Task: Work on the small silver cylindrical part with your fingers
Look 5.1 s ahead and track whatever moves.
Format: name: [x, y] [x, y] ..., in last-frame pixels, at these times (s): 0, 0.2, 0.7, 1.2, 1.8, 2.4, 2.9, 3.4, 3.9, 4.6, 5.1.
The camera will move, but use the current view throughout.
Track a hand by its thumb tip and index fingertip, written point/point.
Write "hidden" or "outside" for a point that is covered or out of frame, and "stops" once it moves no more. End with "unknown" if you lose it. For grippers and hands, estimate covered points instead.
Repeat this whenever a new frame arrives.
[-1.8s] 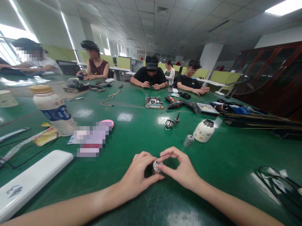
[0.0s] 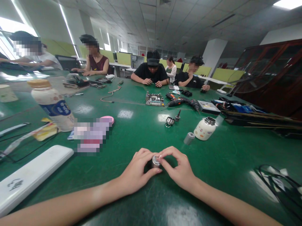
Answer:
left hand: [161, 169]/[161, 162] [158, 170]/[160, 153] [157, 158]/[161, 155] [146, 150]/[148, 145] [156, 158]/[161, 154] [157, 160]/[160, 159] [153, 148]/[155, 147] [147, 148]/[147, 145] [157, 156]/[159, 154] [157, 159]/[163, 158] [145, 148]/[147, 145]
right hand: [160, 158]/[159, 159] [157, 166]/[159, 152] [154, 172]/[152, 157] [153, 171]/[152, 156] [153, 171]/[152, 157] [154, 171]/[152, 158] [154, 171]/[152, 157] [154, 171]/[152, 157] [154, 171]/[152, 157] [154, 171]/[152, 159] [154, 171]/[152, 157]

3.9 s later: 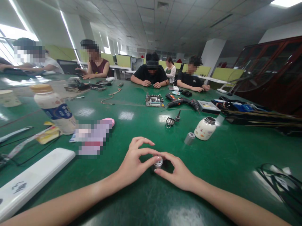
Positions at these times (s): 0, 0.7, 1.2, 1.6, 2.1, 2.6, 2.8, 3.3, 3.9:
left hand: [158, 156]/[160, 155] [157, 160]/[163, 159] [146, 149]/[148, 146] [154, 156]/[159, 153] [155, 159]/[162, 157] [153, 163]/[162, 151] [158, 160]/[162, 151] [148, 147]/[147, 143] [149, 148]/[148, 145]

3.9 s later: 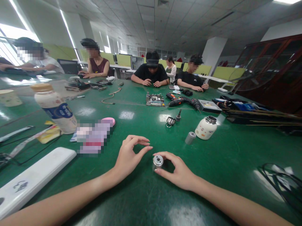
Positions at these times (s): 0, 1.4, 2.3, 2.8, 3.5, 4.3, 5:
left hand: [150, 147]/[148, 144] [159, 158]/[160, 152] [152, 148]/[149, 142] [161, 160]/[161, 154] [158, 160]/[161, 152] [146, 146]/[145, 140] [159, 158]/[158, 154]

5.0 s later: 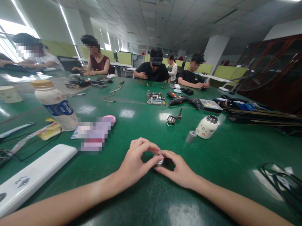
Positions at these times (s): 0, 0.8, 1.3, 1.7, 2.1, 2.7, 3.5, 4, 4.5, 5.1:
left hand: [160, 156]/[159, 152] [157, 149]/[156, 147] [148, 143]/[146, 140] [158, 155]/[155, 150] [158, 155]/[156, 152] [157, 160]/[161, 151] [146, 144]/[147, 138] [156, 153]/[152, 150] [158, 158]/[161, 153] [159, 156]/[158, 149]

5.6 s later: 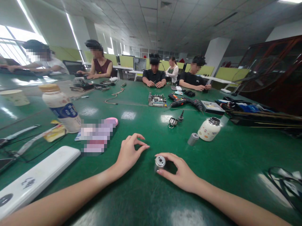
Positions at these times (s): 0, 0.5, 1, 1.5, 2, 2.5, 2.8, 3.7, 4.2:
left hand: [148, 145]/[144, 141] [151, 147]/[146, 142] [162, 159]/[160, 154] [158, 161]/[168, 155] [161, 158]/[159, 151] [148, 148]/[146, 144] [160, 155]/[155, 151] [159, 161]/[165, 153] [164, 159]/[160, 156]

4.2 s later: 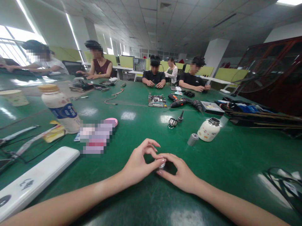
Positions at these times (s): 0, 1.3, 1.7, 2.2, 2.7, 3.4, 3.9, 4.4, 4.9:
left hand: [164, 160]/[159, 156] [160, 159]/[158, 154] [158, 162]/[163, 151] [158, 159]/[161, 157] [150, 143]/[147, 141] [150, 143]/[147, 140] [159, 160]/[160, 154] [159, 160]/[161, 152] [149, 144]/[147, 140]
right hand: [157, 173]/[155, 158] [157, 172]/[155, 158] [157, 172]/[158, 165] [158, 172]/[155, 158] stops

